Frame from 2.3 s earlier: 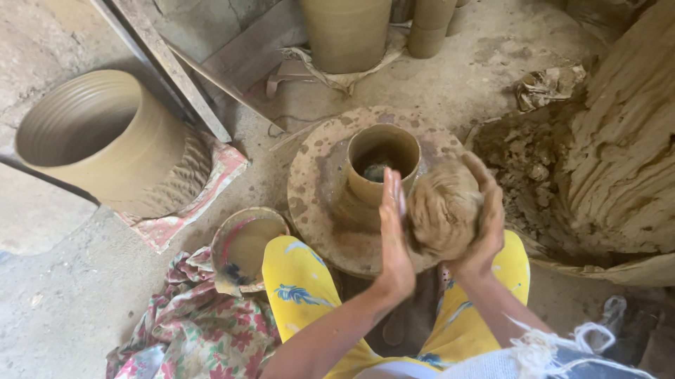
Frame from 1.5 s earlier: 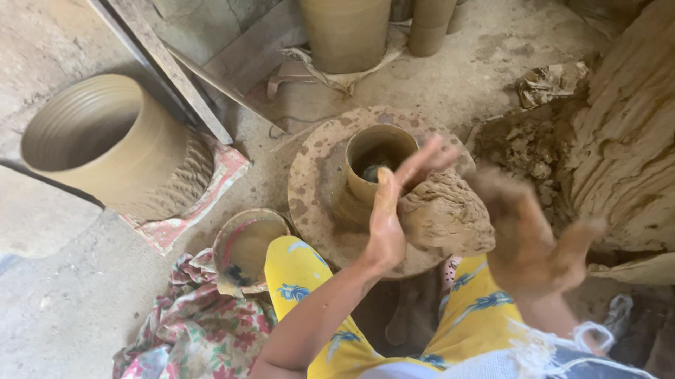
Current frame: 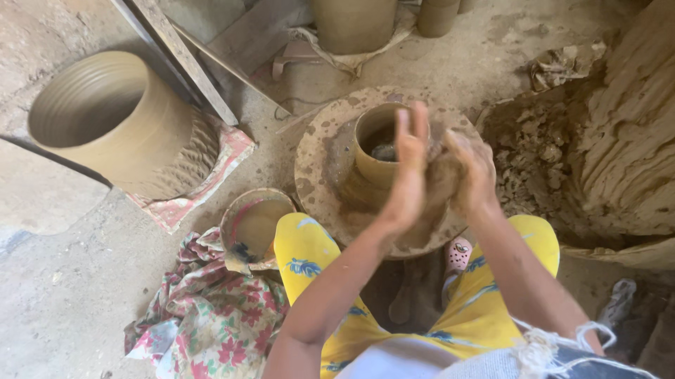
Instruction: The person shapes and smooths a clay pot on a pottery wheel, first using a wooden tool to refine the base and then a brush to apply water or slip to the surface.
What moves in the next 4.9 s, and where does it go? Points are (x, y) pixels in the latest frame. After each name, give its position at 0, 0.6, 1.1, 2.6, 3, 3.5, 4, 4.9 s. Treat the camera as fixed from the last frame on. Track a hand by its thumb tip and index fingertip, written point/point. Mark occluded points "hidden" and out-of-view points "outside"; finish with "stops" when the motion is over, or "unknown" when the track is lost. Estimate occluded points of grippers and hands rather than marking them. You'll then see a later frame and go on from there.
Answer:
lump of wet clay: (440, 189) (455, 192) (448, 196) (470, 138) (448, 155) (439, 149) (427, 150) (415, 151)
left hand: (410, 146)/(409, 113) (370, 145)/(415, 110) (370, 157)/(413, 125) (380, 182)/(384, 147) (364, 192)/(362, 173) (372, 190)/(366, 176) (354, 181)/(362, 169) (359, 190)/(361, 168)
right hand: (457, 142)/(450, 147) (551, 194)/(482, 138) (520, 192)/(483, 154) (569, 122)/(533, 97) (533, 124)/(518, 112) (512, 113)/(488, 109) (489, 101)/(470, 99) (466, 104)/(450, 99)

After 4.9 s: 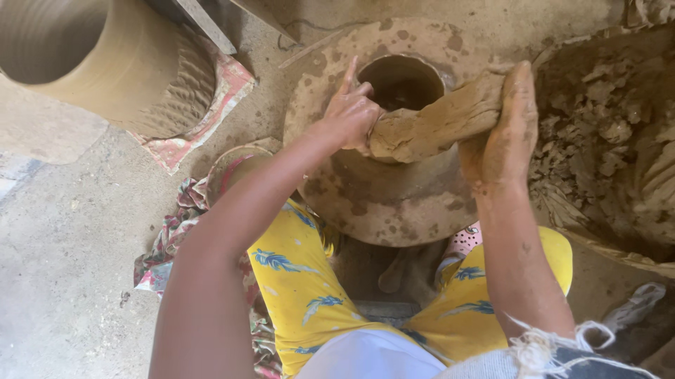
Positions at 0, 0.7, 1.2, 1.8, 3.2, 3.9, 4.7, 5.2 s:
lump of wet clay: (439, 121) (433, 120) (427, 120) (423, 120) (412, 133) (411, 130) (410, 135) hidden
small wet clay pot: (399, 107) (403, 105) (401, 108) (402, 110) (396, 112) (395, 110) (392, 114) (417, 111)
left hand: (361, 155)/(372, 122) (387, 172)/(397, 109) (381, 168)/(384, 123) (384, 157)/(389, 124) (392, 159)/(387, 127) (400, 164)/(398, 127) (408, 172)/(410, 107) (415, 167)/(406, 121)
right hand: (528, 76)/(507, 55) (508, 82)/(484, 74) (491, 81)/(469, 69) (482, 86)/(462, 72) (424, 138)/(424, 96) (420, 126)/(413, 100) (418, 136)/(402, 122) (544, 91)/(627, 54)

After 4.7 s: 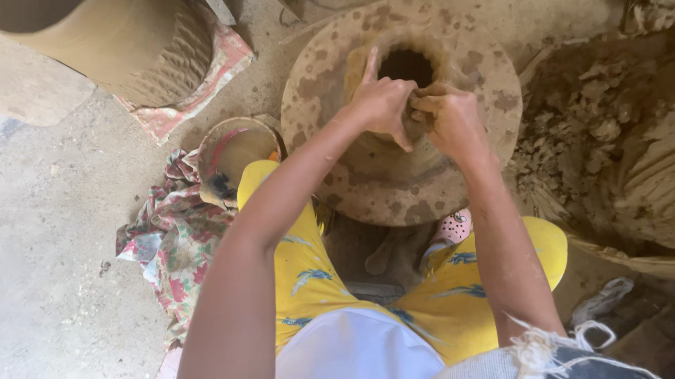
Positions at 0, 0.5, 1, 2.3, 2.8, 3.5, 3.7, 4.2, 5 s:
small wet clay pot: (405, 88) (426, 91) (405, 91) (354, 88) (387, 103) (389, 102) (394, 103) (391, 112) (385, 108)
round pottery wheel: (401, 114) (398, 115) (398, 115) (398, 115) (380, 131) (386, 130) (390, 131) (384, 141) (385, 140)
left hand: (413, 151)/(420, 86) (417, 149)/(413, 102) (380, 138)/(388, 112) (299, 40)/(303, 41) (356, 80)/(377, 74) (356, 98)/(376, 88) (357, 108)/(374, 96) (363, 75)/(384, 75) (342, 94)/(365, 88)
right hand: (427, 115)/(413, 98) (557, 75)/(645, 38) outside (342, 160)/(343, 122) (395, 135)/(383, 106) (392, 140)/(379, 88) (385, 130)/(372, 93) (383, 142)/(371, 105) (389, 155)/(386, 94)

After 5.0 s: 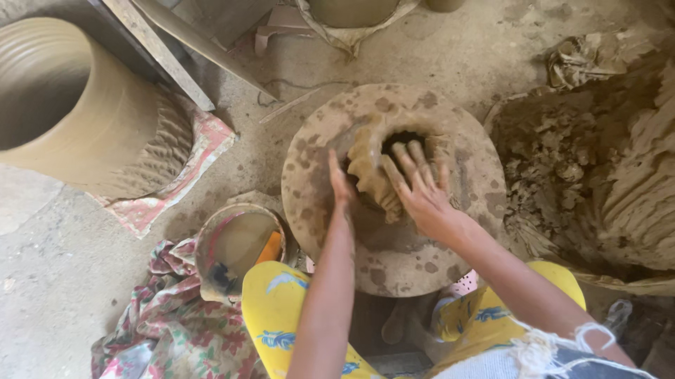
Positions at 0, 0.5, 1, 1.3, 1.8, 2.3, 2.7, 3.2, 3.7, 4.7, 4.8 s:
small wet clay pot: (399, 164) (403, 164) (403, 160) (401, 161) (403, 165) (401, 159) (408, 160) (411, 166) (405, 161) (417, 156) (418, 156)
round pottery wheel: (393, 189) (394, 190) (399, 186) (398, 187) (398, 190) (399, 184) (404, 184) (403, 189) (398, 182) (407, 179) (408, 179)
left hand: (338, 152)/(357, 144) (356, 133)/(376, 136) (351, 158)/(368, 152) (345, 169)/(362, 159) (348, 140)/(367, 138) (352, 157)/(371, 152) (352, 175)/(372, 166) (362, 131)/(379, 133) (347, 147)/(365, 144) (354, 140)/(371, 134) (355, 143)/(371, 137)
right hand: (409, 205)/(401, 153) (398, 204)/(400, 161) (404, 197)/(403, 152) (393, 178)/(393, 162) (391, 178)/(391, 164) (391, 178)/(390, 159) (397, 183)/(394, 158) (398, 185)/(397, 163) (394, 182)/(392, 158) (404, 179)/(403, 162) (406, 170)/(407, 161)

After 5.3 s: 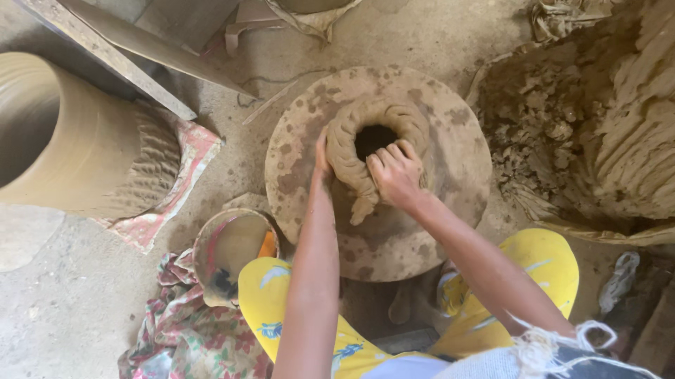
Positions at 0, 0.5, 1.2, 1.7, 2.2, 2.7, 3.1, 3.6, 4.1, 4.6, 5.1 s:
small wet clay pot: (377, 149) (371, 142) (360, 149) (360, 145) (359, 148) (358, 149) (368, 151) (369, 161) (371, 154) (364, 148) (365, 153)
left hand: (325, 128)/(342, 123) (315, 142)/(333, 131) (302, 143)/(322, 134) (304, 166)/(320, 149) (284, 131)/(309, 119) (301, 148)/(324, 135) (312, 176)/(329, 159) (344, 107)/(357, 99) (327, 118)/(333, 108) (309, 144)/(310, 126) (341, 133)/(311, 115)
right hand: (370, 167)/(369, 156) (370, 159)/(369, 149) (376, 187)/(370, 139) (375, 176)/(360, 146) (372, 187)/(355, 174) (360, 181)/(333, 155) (362, 202)/(353, 153) (371, 216)/(360, 160) (372, 189)/(367, 176) (358, 182)/(342, 140) (417, 170)/(425, 155)

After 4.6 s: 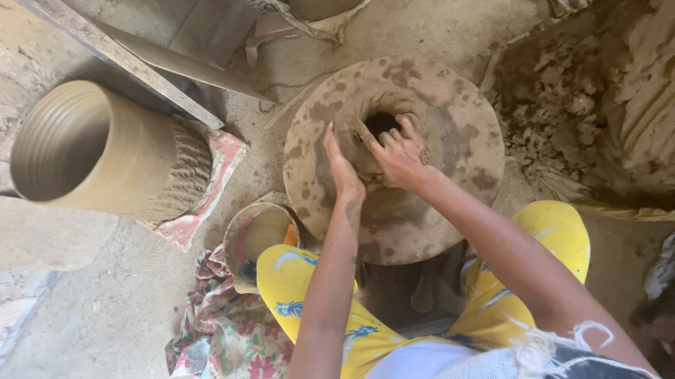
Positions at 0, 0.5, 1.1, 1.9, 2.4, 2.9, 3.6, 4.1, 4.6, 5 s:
small wet clay pot: (384, 137) (384, 141) (384, 137) (384, 137) (396, 148) (388, 135) (377, 145) (379, 139) stops
round pottery wheel: (393, 160) (390, 165) (393, 161) (395, 160) (409, 171) (403, 155) (394, 159) (393, 154) (397, 161) (394, 161)
left hand: (330, 137)/(331, 120) (359, 124)/(331, 110) (358, 127)/(328, 124) (360, 125)/(332, 118) (372, 131)/(354, 113) (383, 125)/(360, 108) (371, 105)/(371, 96) (376, 107)/(382, 87) (377, 106)/(377, 85) (380, 112)/(392, 81)
right hand: (381, 170)/(362, 131) (434, 153)/(443, 137) (438, 158)/(438, 156) (423, 189)/(428, 159) (410, 117)/(434, 62) (404, 128)/(443, 98) (427, 77)/(425, 72) (399, 124)/(428, 103) (408, 119)/(417, 106) (424, 107)/(445, 100)

